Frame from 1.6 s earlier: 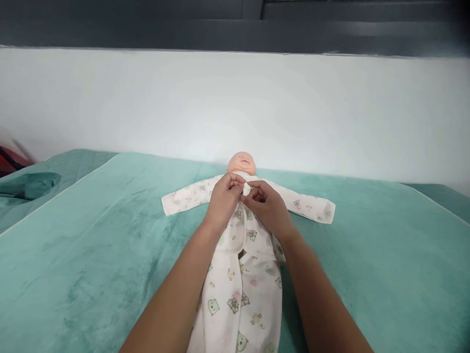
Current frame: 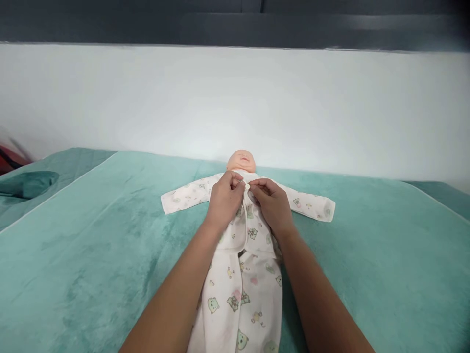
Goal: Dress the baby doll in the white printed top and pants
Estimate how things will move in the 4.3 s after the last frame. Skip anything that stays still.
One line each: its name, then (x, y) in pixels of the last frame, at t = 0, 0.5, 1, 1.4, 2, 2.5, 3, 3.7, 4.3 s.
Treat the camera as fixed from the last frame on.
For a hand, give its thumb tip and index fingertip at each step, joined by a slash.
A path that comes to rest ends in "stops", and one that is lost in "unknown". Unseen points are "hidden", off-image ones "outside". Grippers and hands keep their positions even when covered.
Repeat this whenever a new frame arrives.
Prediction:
left hand: (242, 185)/(244, 182) (234, 196)/(237, 198) (231, 212)/(242, 213) (245, 211)/(247, 215) (243, 209)/(242, 216) (239, 212)/(238, 221) (239, 211)/(232, 223) (245, 208)/(232, 221) (228, 208)/(221, 221)
right hand: (252, 188)/(250, 187) (248, 207)/(253, 207) (245, 222)/(247, 220) (251, 219)/(249, 221) (255, 214)/(253, 213) (251, 219)/(250, 222) (248, 217)/(250, 211) (250, 211)/(250, 207) (261, 205)/(260, 211)

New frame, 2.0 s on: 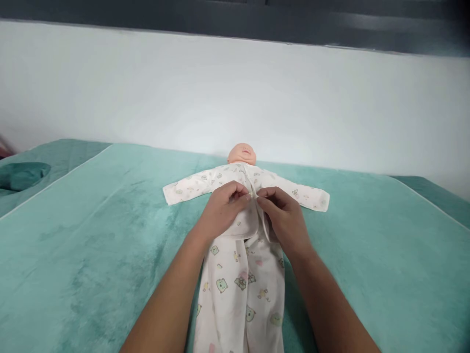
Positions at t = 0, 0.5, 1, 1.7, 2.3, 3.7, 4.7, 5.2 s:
left hand: (249, 195)/(248, 203) (246, 198)/(245, 207) (245, 198)/(239, 208) (252, 194)/(238, 207) (234, 196)/(228, 208) (184, 210)/(179, 209) (159, 192)/(158, 181) (176, 190)/(179, 190)
right hand: (261, 201)/(258, 200) (257, 205)/(256, 207) (254, 203)/(254, 198) (255, 198)/(254, 195) (266, 192)/(264, 198) (302, 224)/(305, 220) (328, 199)/(331, 192) (272, 185)/(264, 183)

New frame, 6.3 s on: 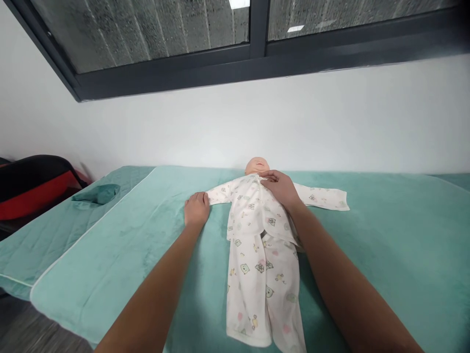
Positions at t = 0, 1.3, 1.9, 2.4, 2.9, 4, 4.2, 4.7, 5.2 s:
white printed baby pants: (264, 287) (259, 280) (271, 283) (264, 275) (266, 275) (269, 284) stops
left hand: (205, 196)/(207, 199) (208, 209)/(209, 200) outside/(263, 315) (251, 336)/(257, 325) (235, 327)/(248, 316) outside/(242, 340) (245, 352)/(259, 344) outside (225, 263)/(230, 236)
right hand: (263, 183)/(261, 177) (277, 348)/(266, 298) outside (290, 341)/(294, 307) (330, 350)/(311, 298) outside outside outside (308, 264)/(302, 232)

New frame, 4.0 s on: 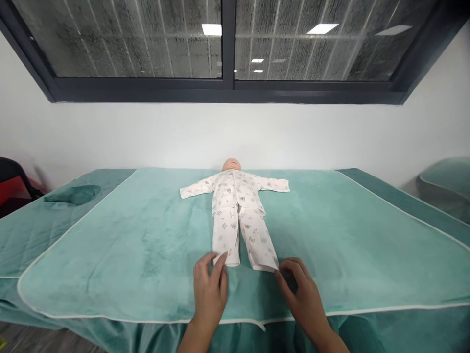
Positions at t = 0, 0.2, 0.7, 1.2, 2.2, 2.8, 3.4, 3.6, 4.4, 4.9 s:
left hand: (221, 269)/(225, 256) (227, 264)/(234, 255) (229, 271)/(236, 267) (211, 226)/(213, 208) unknown
right hand: (279, 274)/(279, 270) (269, 270)/(268, 253) (268, 275)/(260, 268) (263, 218)/(259, 201) (260, 204)/(255, 190) (271, 199)/(270, 187) (277, 194)/(279, 188) (278, 193)/(280, 188) (277, 195)/(274, 191) (277, 195)/(274, 192)

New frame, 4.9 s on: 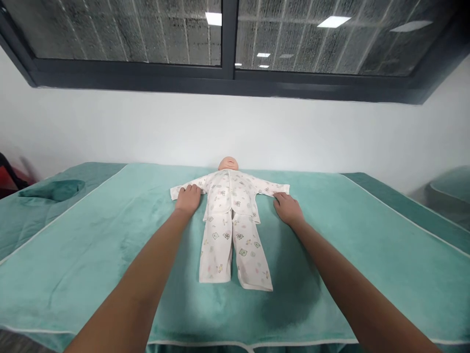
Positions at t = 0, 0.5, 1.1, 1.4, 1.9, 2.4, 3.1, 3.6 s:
left hand: (197, 194)/(199, 193) (197, 195)/(200, 194) (191, 196)/(195, 195) (188, 198)/(194, 195) (185, 199)/(183, 191) (189, 197)/(180, 189) stops
right hand: (276, 200)/(273, 196) (277, 200)/(273, 196) (279, 200)/(277, 194) (279, 200)/(279, 193) (279, 199)/(288, 187) (278, 195)/(282, 187) (271, 197)/(277, 183) (266, 193)/(269, 184)

